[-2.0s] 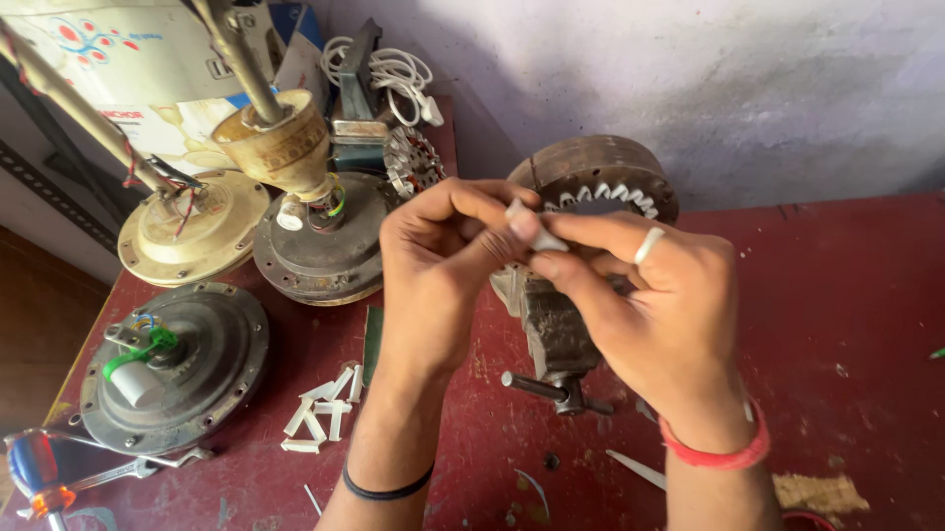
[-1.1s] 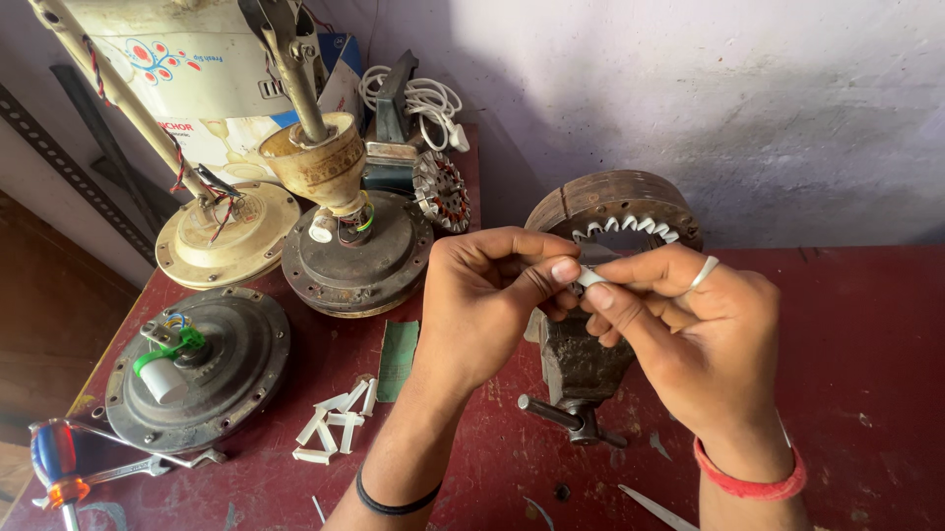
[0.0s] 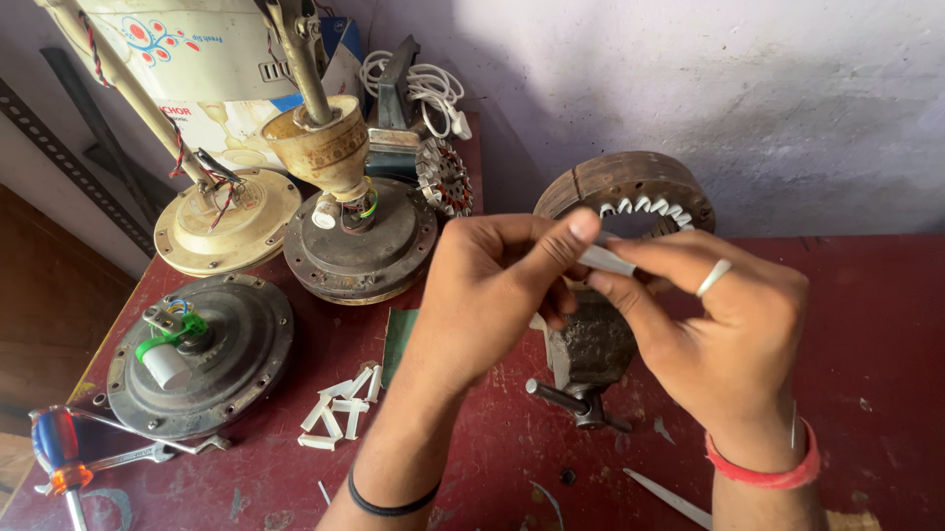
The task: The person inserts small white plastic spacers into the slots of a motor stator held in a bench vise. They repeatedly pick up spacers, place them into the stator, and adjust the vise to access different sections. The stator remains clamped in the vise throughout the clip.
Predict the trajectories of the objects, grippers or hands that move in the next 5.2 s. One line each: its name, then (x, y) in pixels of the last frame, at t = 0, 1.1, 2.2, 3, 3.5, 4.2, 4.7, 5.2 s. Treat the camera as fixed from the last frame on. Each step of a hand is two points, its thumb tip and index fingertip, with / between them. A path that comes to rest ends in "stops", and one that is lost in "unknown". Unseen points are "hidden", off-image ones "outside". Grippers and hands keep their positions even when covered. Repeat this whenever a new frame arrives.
white folded plastic spacer: (604, 260) (570, 281) (566, 285) (569, 280) (567, 298) (563, 297) (567, 290) (564, 288)
left hand: (577, 219)/(581, 260) (563, 285)/(555, 225) (561, 282)/(536, 219) (557, 284)/(543, 222) (557, 297)/(556, 219) (576, 332)/(558, 211) (578, 324)/(558, 216) (571, 320)/(555, 215)
right hand: (607, 273)/(621, 242) (566, 293)/(574, 312) (573, 292)/(574, 293) (573, 285)/(571, 304) (571, 276)/(563, 292) (562, 281)/(560, 302) (573, 273)/(564, 303) (583, 302)/(570, 292)

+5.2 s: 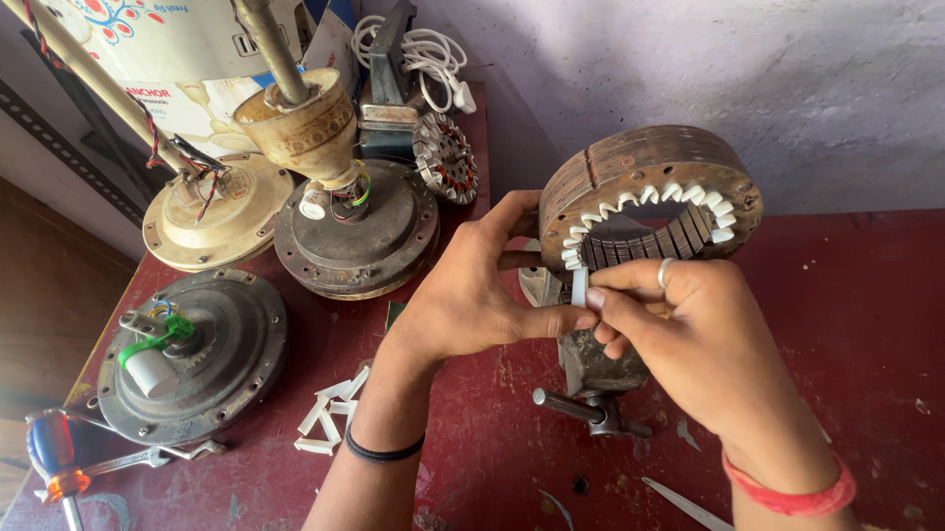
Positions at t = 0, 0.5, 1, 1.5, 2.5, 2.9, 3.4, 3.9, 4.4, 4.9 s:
white folded plastic spacer: (579, 288) (578, 289) (579, 287) (580, 277) (577, 284) (579, 281) (578, 275) (569, 265) stops
left hand: (587, 327)/(569, 203) (589, 331)/(570, 203) (579, 328)/(573, 207) (588, 315)/(570, 207) (588, 319)/(568, 201) (582, 317)/(570, 202) (589, 300)/(570, 214) (590, 284)/(572, 223) (578, 295)/(567, 218) (581, 287)/(565, 230)
right hand: (601, 303)/(586, 291) (596, 294)/(588, 275) (592, 317)/(585, 287) (585, 296)/(578, 287) (579, 269)/(574, 267) (587, 279)/(583, 275) (617, 294)/(615, 283) (617, 293)/(619, 285) (628, 300)/(633, 280) (592, 297)/(595, 251)

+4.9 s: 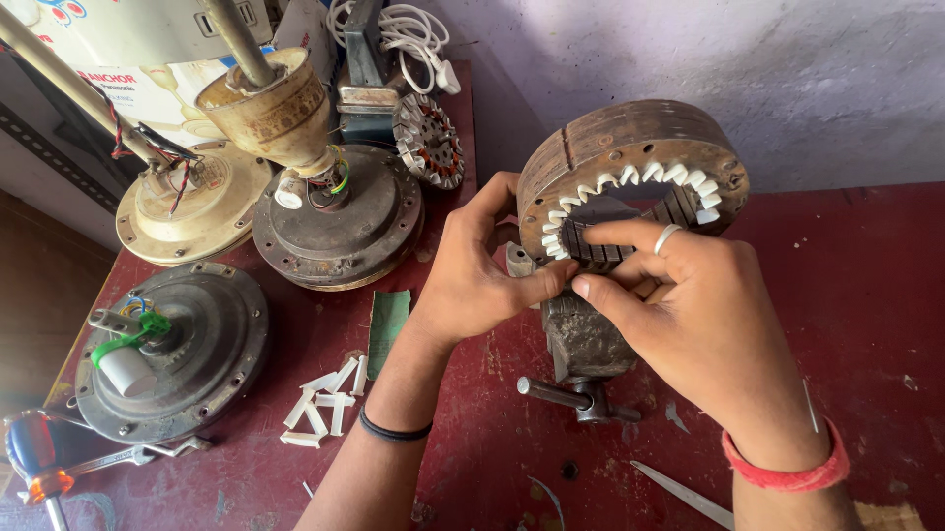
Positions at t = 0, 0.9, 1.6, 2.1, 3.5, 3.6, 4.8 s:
rusty motor stator ring: (632, 183) (632, 182) (637, 181) (629, 183) (649, 148) (659, 150) (650, 165)
red-and-black-handled scissors: (713, 510) (713, 510) (713, 510) (713, 510) (713, 510) (713, 510) outside
left hand: (571, 271)/(554, 212) (575, 268)/(572, 213) (578, 269)/(573, 216) (571, 274)/(569, 217) (577, 251)/(571, 198) (578, 251)/(569, 192) (323, 412)/(318, 398)
right hand: (582, 281)/(585, 232) (708, 223)/(730, 129) (706, 211)/(742, 139) (703, 212)/(733, 141) (637, 217)/(670, 167) (639, 216)/(669, 170) outside/(661, 499)

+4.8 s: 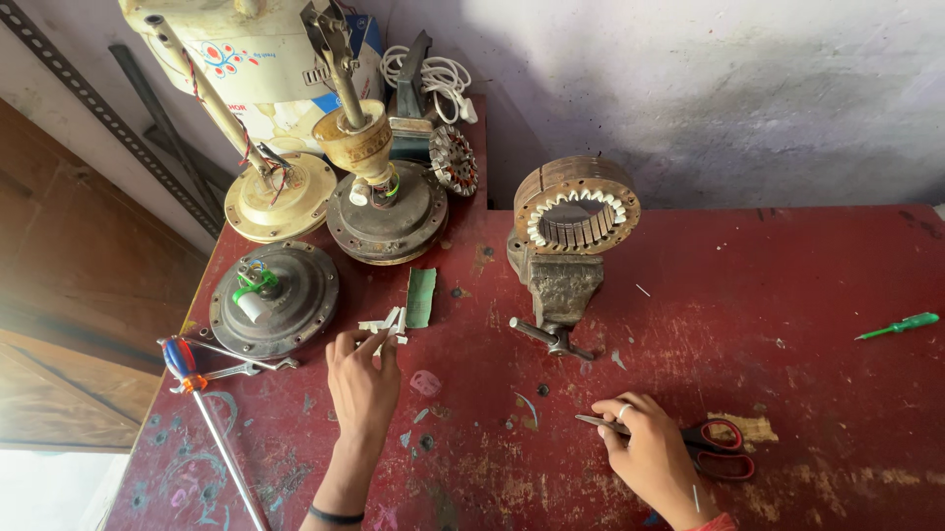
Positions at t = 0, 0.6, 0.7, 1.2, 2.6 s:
red-and-black-handled scissors: (664, 440) (627, 423) (609, 432) (604, 441) (596, 410)
left hand: (391, 339)/(385, 332) (475, 365)/(480, 360) (479, 368)/(486, 361) (494, 366)/(491, 347) (490, 366)/(480, 334)
right hand: (606, 430)/(597, 405) (557, 404)/(554, 394) (542, 406)/(539, 397) (533, 415)/(529, 402) (536, 395)/(519, 367)

